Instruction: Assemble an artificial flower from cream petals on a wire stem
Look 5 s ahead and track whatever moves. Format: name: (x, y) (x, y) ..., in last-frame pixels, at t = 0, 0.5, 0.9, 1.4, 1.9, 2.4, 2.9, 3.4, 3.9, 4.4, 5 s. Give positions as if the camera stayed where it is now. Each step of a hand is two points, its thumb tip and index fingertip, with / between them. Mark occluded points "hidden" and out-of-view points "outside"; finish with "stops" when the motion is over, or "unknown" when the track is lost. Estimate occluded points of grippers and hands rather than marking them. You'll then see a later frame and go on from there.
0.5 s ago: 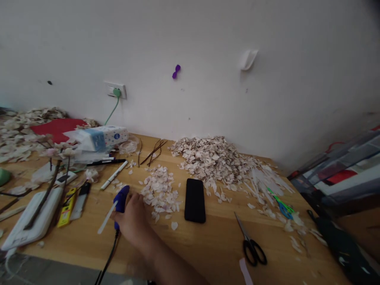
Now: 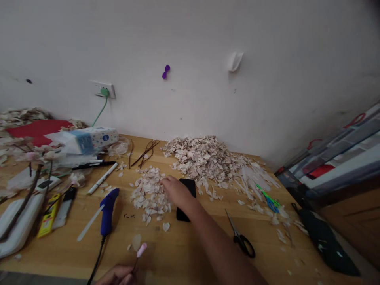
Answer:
wire flower stem with pink tip: hidden hidden (197, 224) (205, 221) (209, 222) (214, 223) stops
cream petal: (161, 183) (173, 186) (214, 214) (218, 216) (220, 216) (219, 218) (221, 219) (217, 217) (216, 216) stops
right hand: (159, 190)/(157, 187) (172, 188)/(174, 189) (215, 212)/(216, 214) (218, 216)/(220, 209) (224, 219)/(222, 218) (223, 220)/(222, 220) (222, 220)/(222, 216) (221, 219)/(220, 217) stops

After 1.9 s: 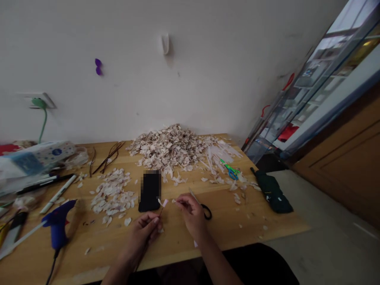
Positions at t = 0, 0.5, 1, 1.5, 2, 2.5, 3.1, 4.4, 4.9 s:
left hand: (160, 216)/(160, 222) (166, 214)/(163, 223) stops

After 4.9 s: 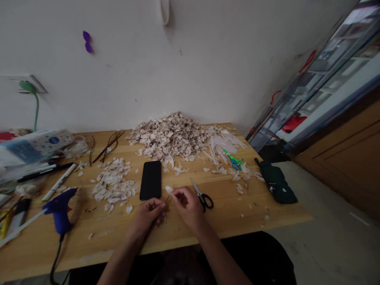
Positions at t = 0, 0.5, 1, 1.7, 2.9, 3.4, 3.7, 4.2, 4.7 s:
wire flower stem with pink tip: (168, 198) (168, 198) (168, 199) (166, 199) hidden outside outside outside outside
cream petal: (169, 190) (169, 189) (169, 189) (168, 190) hidden outside outside outside outside

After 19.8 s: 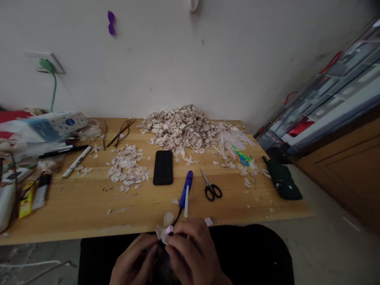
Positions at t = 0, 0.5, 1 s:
wire flower stem with pink tip: (164, 236) (165, 237) (156, 233)
cream petal: (164, 237) (165, 241) (152, 234)
right hand: (176, 246)/(168, 240) (172, 249)/(169, 242) (189, 261)/(186, 244)

